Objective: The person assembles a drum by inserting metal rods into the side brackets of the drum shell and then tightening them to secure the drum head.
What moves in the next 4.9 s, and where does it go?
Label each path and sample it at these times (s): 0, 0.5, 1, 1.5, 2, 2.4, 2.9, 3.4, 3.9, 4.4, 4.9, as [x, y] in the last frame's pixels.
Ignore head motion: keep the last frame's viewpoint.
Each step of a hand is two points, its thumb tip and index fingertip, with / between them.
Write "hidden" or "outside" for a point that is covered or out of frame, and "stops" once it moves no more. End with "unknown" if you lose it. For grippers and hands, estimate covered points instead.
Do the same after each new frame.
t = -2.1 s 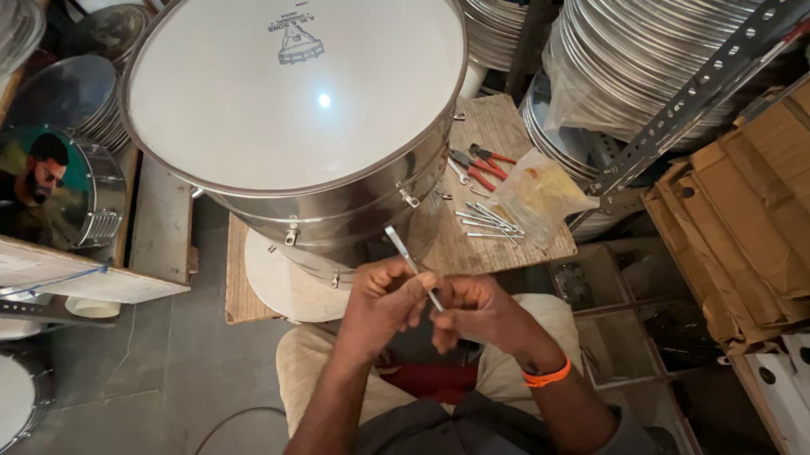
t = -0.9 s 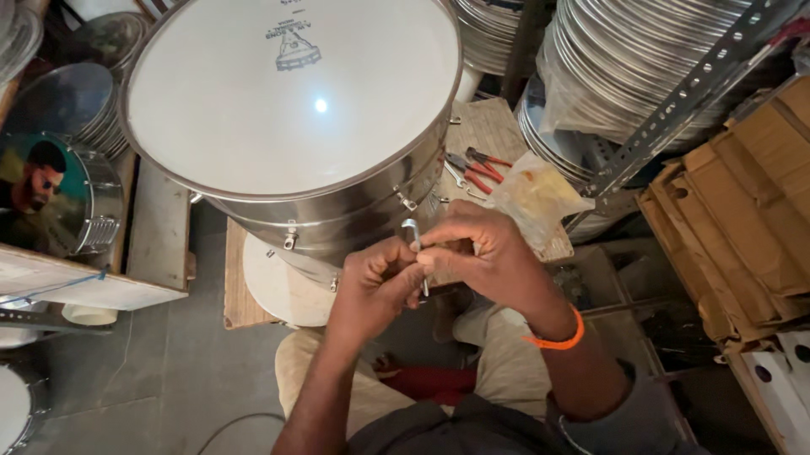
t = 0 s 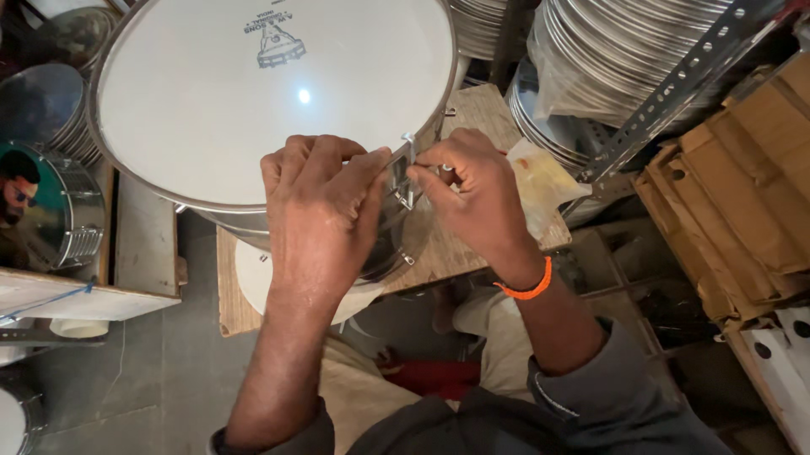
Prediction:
small metal nut: [447, 168] [438, 192] [431, 208] [427, 220] [416, 207] stops
left hand: [384, 177]/[381, 156] [382, 168]/[378, 155] [372, 174]/[391, 140] [384, 165]/[396, 137] stops
right hand: [413, 173]/[423, 165] [403, 183]/[411, 171] [458, 175]/[444, 144] [422, 231]/[419, 218] [406, 219]/[410, 208] [407, 217]/[416, 209] [399, 218]/[416, 205] [408, 217]/[411, 209] [402, 217]/[423, 204] [408, 220]/[409, 211] [415, 216]/[416, 206]

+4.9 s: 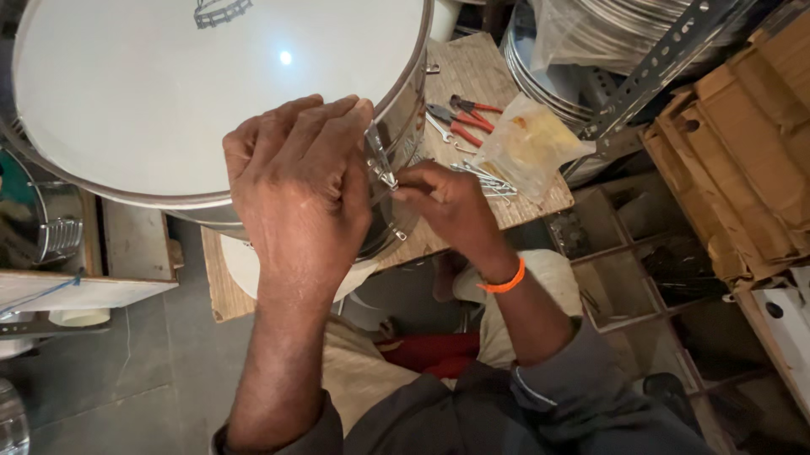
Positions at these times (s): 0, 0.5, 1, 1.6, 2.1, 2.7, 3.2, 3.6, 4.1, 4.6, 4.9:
right hand: [399, 196]/[400, 184] [406, 169]/[470, 76] [395, 213]/[467, 81] [406, 178]/[482, 60] [402, 197]/[468, 74] [411, 160]/[479, 66] [379, 191]/[403, 175] [382, 192]/[402, 183] [385, 192]/[393, 181] [386, 195]/[399, 180] [383, 193]/[403, 189]

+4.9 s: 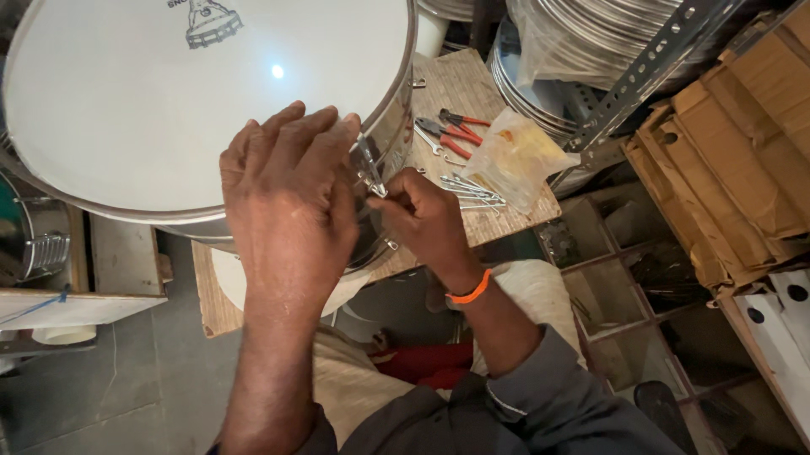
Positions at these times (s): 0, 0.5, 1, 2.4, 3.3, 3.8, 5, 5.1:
large steel drum with white head: [220, 120] [220, 120] [220, 120] [214, 125] [213, 136] [209, 121] [204, 127] [206, 117]
left hand: [331, 157]/[348, 123] [334, 163]/[349, 120] [39, 253]/[25, 232] [264, 243]/[298, 277] [103, 235]/[136, 256] [127, 236]/[160, 265] [318, 216]/[312, 201] [305, 206]/[295, 182]
right hand: [372, 203]/[392, 199] [376, 206]/[392, 201] [427, 267]/[423, 243] [406, 195]/[400, 134] [371, 309]/[373, 245] [356, 303]/[377, 226] [431, 226]/[418, 210] [432, 229]/[420, 215]

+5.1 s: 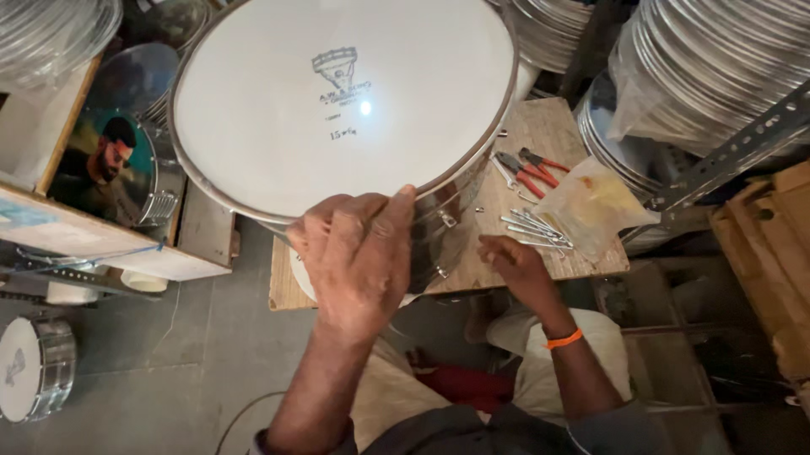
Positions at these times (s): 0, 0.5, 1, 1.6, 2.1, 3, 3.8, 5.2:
large steel drum with white head: [346, 126] [346, 118] [339, 125] [351, 130] [335, 125] [332, 135] stops
hooked metal tension rod: hidden hidden hidden hidden hidden [447, 306] [463, 297] [472, 295]
small metal nut: hidden hidden hidden hidden hidden [473, 346] [482, 342] [495, 341]
left hand: [405, 215]/[406, 193] [416, 202]/[439, 172] [421, 190]/[428, 180] [404, 204]/[425, 183] [400, 209]/[423, 178] [451, 290]/[446, 303] [481, 306]/[470, 320] [489, 304]/[484, 310]
right hand: [492, 257]/[482, 240] [493, 261]/[483, 248] [510, 255]/[500, 242] [568, 254]/[567, 244] [550, 227]/[550, 222] [486, 335]/[468, 348] [488, 345]/[478, 364] [504, 340]/[487, 360]

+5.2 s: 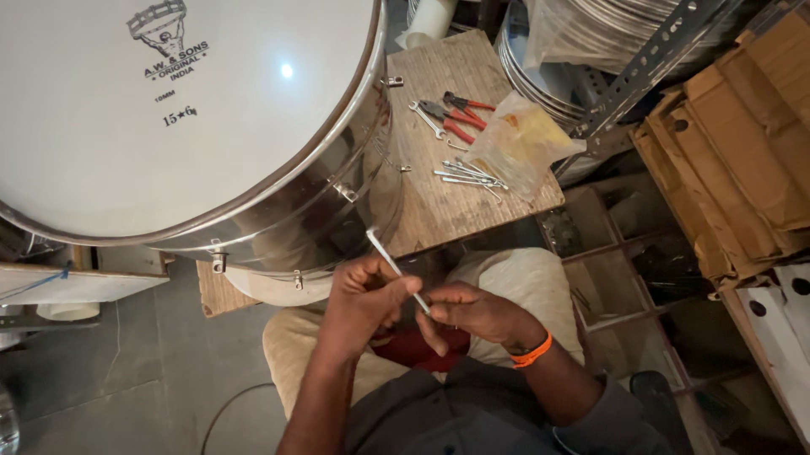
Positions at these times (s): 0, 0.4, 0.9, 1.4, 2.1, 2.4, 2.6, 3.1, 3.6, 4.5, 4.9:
hooked metal tension rod: [397, 269] [400, 266] [412, 271] [416, 264] [423, 260] [416, 260] [413, 258] [407, 254] [413, 248] [396, 193] [344, 158]
left hand: [415, 276]/[412, 283] [417, 268]/[410, 280] [411, 270]/[419, 272] [415, 272]/[424, 270] [420, 275]/[433, 273] [422, 271]/[431, 269] [424, 264]/[421, 271] [421, 257]/[404, 275] [425, 257]/[411, 271] [318, 209]/[307, 195] [290, 175]/[286, 154]
right hand: [435, 310]/[423, 332] [440, 309]/[433, 332] [439, 309]/[430, 332] [445, 310]/[438, 331] [450, 309]/[440, 331] [451, 306]/[444, 330] [448, 305]/[441, 328] [434, 302]/[431, 319] [456, 262]/[440, 262] [397, 200]/[413, 199] [343, 170]/[358, 162]

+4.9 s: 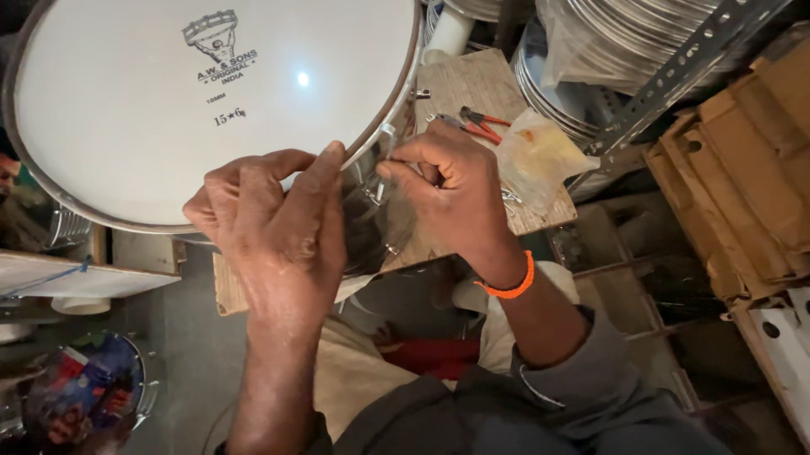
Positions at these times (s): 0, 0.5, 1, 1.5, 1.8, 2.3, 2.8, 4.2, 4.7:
hooked metal tension rod: [383, 161] [371, 159] [375, 165] [379, 172] stops
small metal nut: hidden hidden hidden hidden hidden [397, 213] [384, 207] stops
left hand: [337, 173]/[337, 153] [350, 170]/[340, 167] [369, 157]/[367, 133] [369, 159]/[371, 142] [365, 160]/[376, 143] [347, 171]/[368, 144] [344, 173]/[368, 148] [342, 186]/[373, 140] [344, 182]/[371, 139]
right hand: [382, 172]/[397, 165] [375, 179]/[386, 166] [379, 188]/[384, 176] [464, 224]/[459, 226] [447, 259]/[438, 264] [407, 217]/[399, 208] [390, 215]/[387, 202] [382, 214]/[386, 199] [375, 210]/[391, 198]

